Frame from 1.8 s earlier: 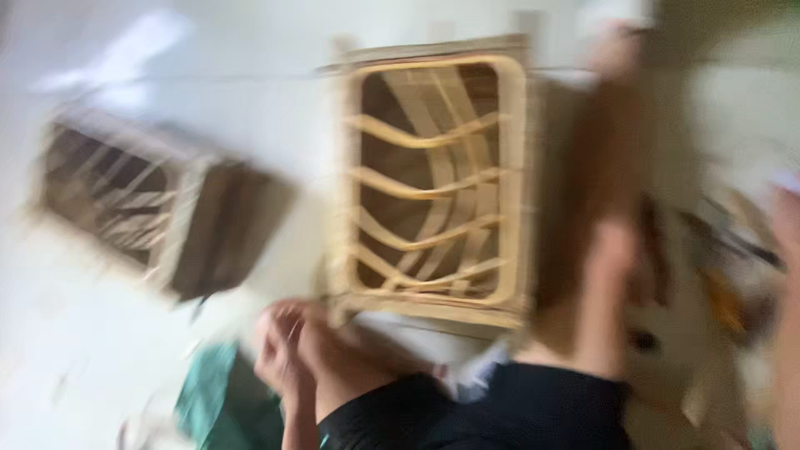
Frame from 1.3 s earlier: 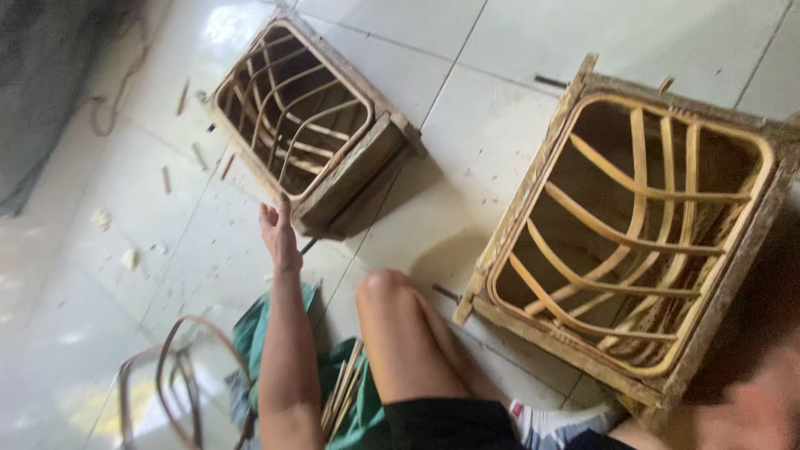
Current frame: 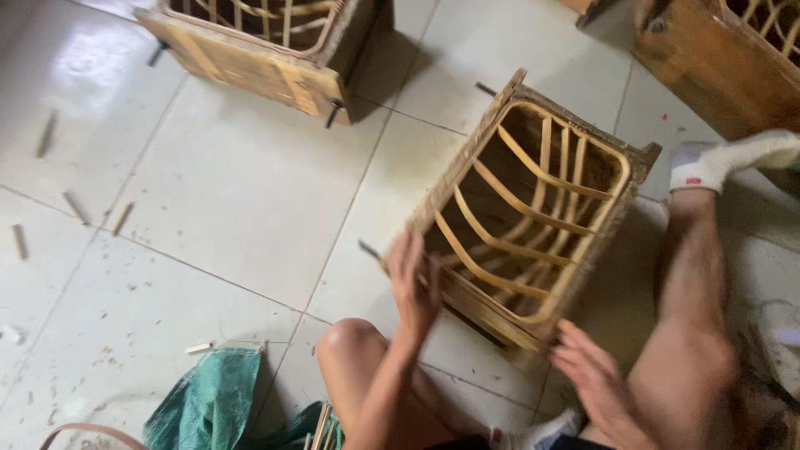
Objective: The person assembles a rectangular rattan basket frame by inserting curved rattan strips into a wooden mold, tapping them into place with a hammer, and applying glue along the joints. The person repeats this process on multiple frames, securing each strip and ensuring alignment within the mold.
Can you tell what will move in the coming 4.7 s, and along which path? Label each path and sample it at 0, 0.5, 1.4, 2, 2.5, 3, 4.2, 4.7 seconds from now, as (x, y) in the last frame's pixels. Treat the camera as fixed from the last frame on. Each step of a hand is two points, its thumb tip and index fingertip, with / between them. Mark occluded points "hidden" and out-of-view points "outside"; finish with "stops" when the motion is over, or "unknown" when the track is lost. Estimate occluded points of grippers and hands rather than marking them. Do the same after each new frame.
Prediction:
wooden mold with rattan basket frame: (528, 215) (475, 182) (243, 195) (249, 200) stops
reddish wooden mold with rattan basket frame: (725, 63) (725, 63) (725, 63) (725, 63) (725, 63) (779, 52) (601, 298) (596, 266)
left hand: (430, 260)/(411, 236) (397, 261)/(400, 256) (148, 265)/(103, 274) (413, 280)/(424, 293) (365, 293)/(366, 307) unknown
right hand: (567, 350)/(565, 326) (583, 132)/(596, 137) (353, 244)/(359, 218) (656, 276)/(666, 257) (693, 75)/(725, 51) (690, 50)/(758, 4) (584, 352)/(609, 339) (607, 290)/(657, 287)

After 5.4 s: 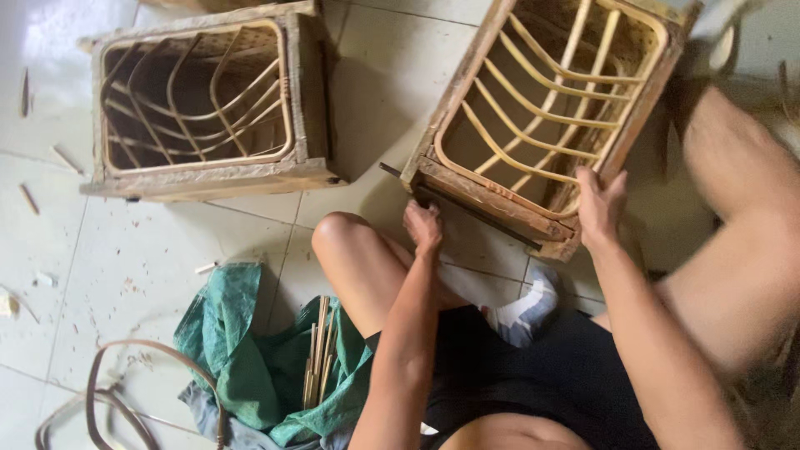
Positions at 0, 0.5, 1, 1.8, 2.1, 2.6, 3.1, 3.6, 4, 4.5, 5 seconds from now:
reddish wooden mold with rattan basket frame: (550, 112) (544, 116) (540, 113) (524, 143) (522, 155) (526, 161) (541, 159) (548, 132) (538, 123) (536, 123) (528, 125)
hammer: (654, 327) (654, 327) (654, 327) (654, 327) (723, 355) (605, 293) (526, 266) (495, 162) (491, 103) (505, 52) (562, 26)
left hand: (435, 194)/(426, 197) (347, 218)/(330, 213) (438, 178)/(410, 192) (483, 243)/(479, 215) (475, 241)/(461, 208) (451, 221)/(425, 200) (415, 212)/(424, 201) (436, 213)/(429, 201) (448, 212)/(434, 197) (450, 155)/(435, 144) (445, 162)/(432, 150)
right hand: (577, 150)/(616, 147) (583, 164)/(599, 156) (574, 195)/(603, 177) (635, 326)/(640, 328) (710, 340)/(705, 342) (590, 285)/(584, 280) (510, 260)/(506, 236) (479, 159)/(479, 160) (477, 92)/(483, 110) (487, 39)/(486, 48) outside

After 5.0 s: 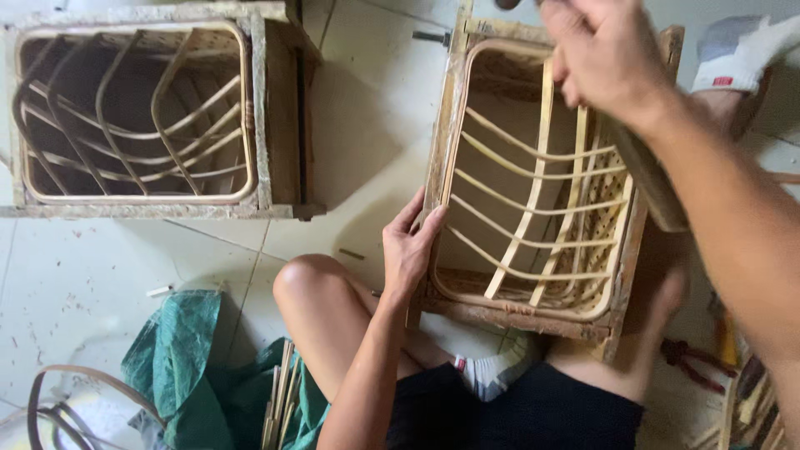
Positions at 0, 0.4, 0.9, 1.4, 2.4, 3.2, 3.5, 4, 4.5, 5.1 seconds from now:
reddish wooden mold with rattan basket frame: (538, 177) (539, 179) (529, 190) (518, 187) (525, 201) (528, 205) (517, 214) (523, 210) (529, 204) (522, 188)
hammer: (598, 87) (547, 78) (728, 131) (702, 146) (677, 263) (712, 234) (643, 389) (554, 367) (474, 349) (656, 413)
left hand: (440, 212)/(426, 189) (442, 214)/(425, 188) (447, 259)/(414, 197) (425, 258)/(404, 201) (464, 324)/(474, 294) (449, 310)/(447, 280) (429, 283)/(406, 239) (414, 261)/(405, 236) (369, 263)/(399, 246) (476, 319)/(470, 278)
right hand: (540, 19)/(528, 18) (511, 43)/(519, 65) (707, 73)/(691, 95) (687, 97)/(667, 111) (663, 238)/(659, 213) (682, 181)/(670, 200) (630, 367)/(623, 350) (542, 365)/(542, 336) (459, 342)/(459, 304) (639, 407)/(651, 407)

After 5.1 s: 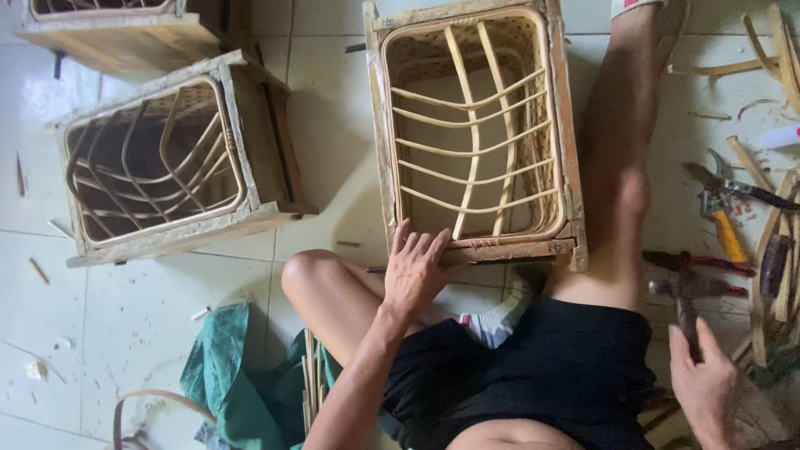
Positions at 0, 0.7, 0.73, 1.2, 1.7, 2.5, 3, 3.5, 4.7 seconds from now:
reddish wooden mold with rattan basket frame: (472, 135) (473, 126) (473, 126) (482, 141) (469, 153) (466, 154) (463, 152) (470, 146) (443, 155)
hammer: (690, 331) (660, 297) stops
left hand: (465, 265)/(448, 228) (395, 201)/(386, 185) (386, 187)/(378, 171) (441, 49)/(447, 3) (439, 68)/(458, 25) (475, 46)/(504, 0) (473, 50)/(500, 6) (371, 153)/(361, 138) (386, 255)/(367, 227)
right hand: (671, 331)/(687, 330) (671, 277)/(678, 267) (669, 256)/(676, 244) (440, 45)/(447, 55) (449, 59)/(443, 52) (456, 25)/(443, 35) (453, 12)/(436, 26) (552, 94)/(557, 72) (707, 354)/(718, 343)

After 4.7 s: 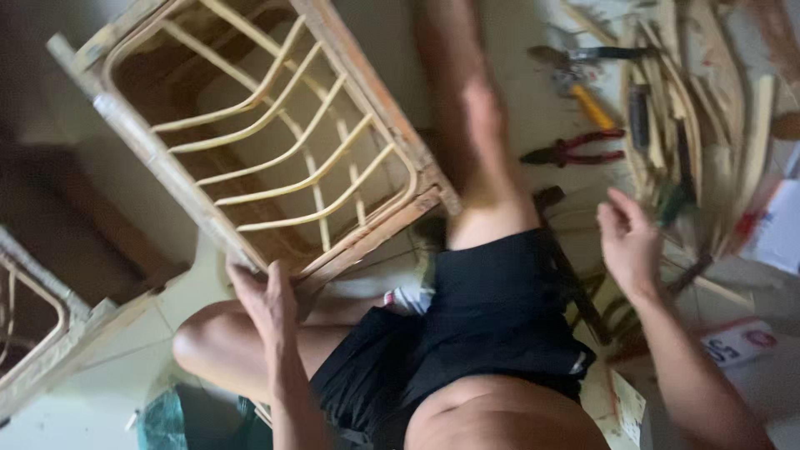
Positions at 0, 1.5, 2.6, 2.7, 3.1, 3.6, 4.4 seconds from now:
reddish wooden mold with rattan basket frame: (265, 138) (298, 150) (325, 138) (331, 139) (327, 138) (321, 120) (296, 104)
hammer: (565, 256) (574, 220) (376, 261) (399, 256) (459, 225) (288, 294) (139, 65)
left hand: (277, 263)/(242, 245) (331, 274)/(317, 249) (303, 256)/(276, 238) (287, 259)/(281, 238) (253, 276)/(281, 239) (254, 273)/(286, 237) (291, 238)/(229, 220)
right hand: (603, 207)/(609, 191) (563, 203)/(556, 199) (396, 256)/(389, 234) (415, 247)/(409, 229) (481, 205)/(487, 220) (312, 283)/(296, 262) (109, 41)/(165, 63)

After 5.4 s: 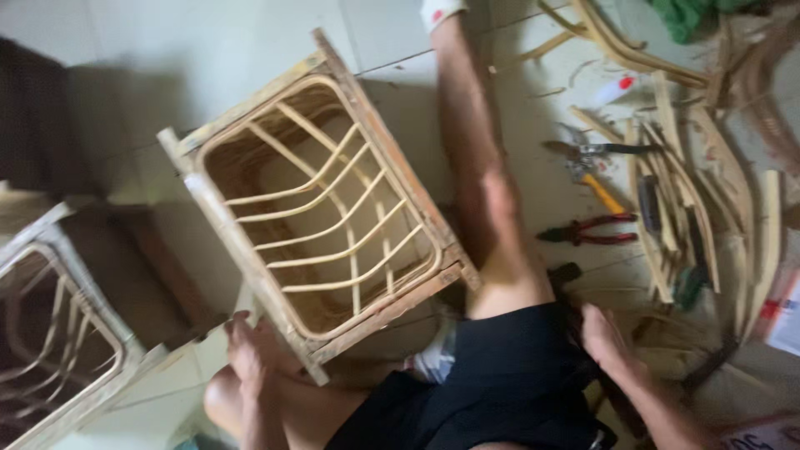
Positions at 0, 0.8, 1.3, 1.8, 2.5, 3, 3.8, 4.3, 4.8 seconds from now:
reddish wooden mold with rattan basket frame: (319, 210) (319, 210) (343, 189) (346, 182) (341, 179) (341, 179) (343, 187) stops
hammer: (588, 328) (561, 267) hidden hidden hidden hidden hidden hidden hidden
small glue bottle with red cap: (611, 91) (583, 32) (324, 59) (297, 85) (284, 83) (272, 86) (323, 60) (330, 51) (347, 49)
left hand: (262, 320)/(248, 309) (235, 319)/(222, 309) (300, 265)/(255, 257) (303, 262)/(257, 255) (301, 259)/(252, 253) (300, 259)/(253, 253) (298, 262)/(251, 257) stops
right hand: (564, 307)/(572, 299) (576, 17)/(574, 17) (325, 84)/(315, 53) (304, 102)/(287, 76) (286, 91)/(275, 75) (277, 91)/(264, 78) (326, 72)/(317, 51) (333, 61)/(324, 42) (349, 52)/(349, 40)

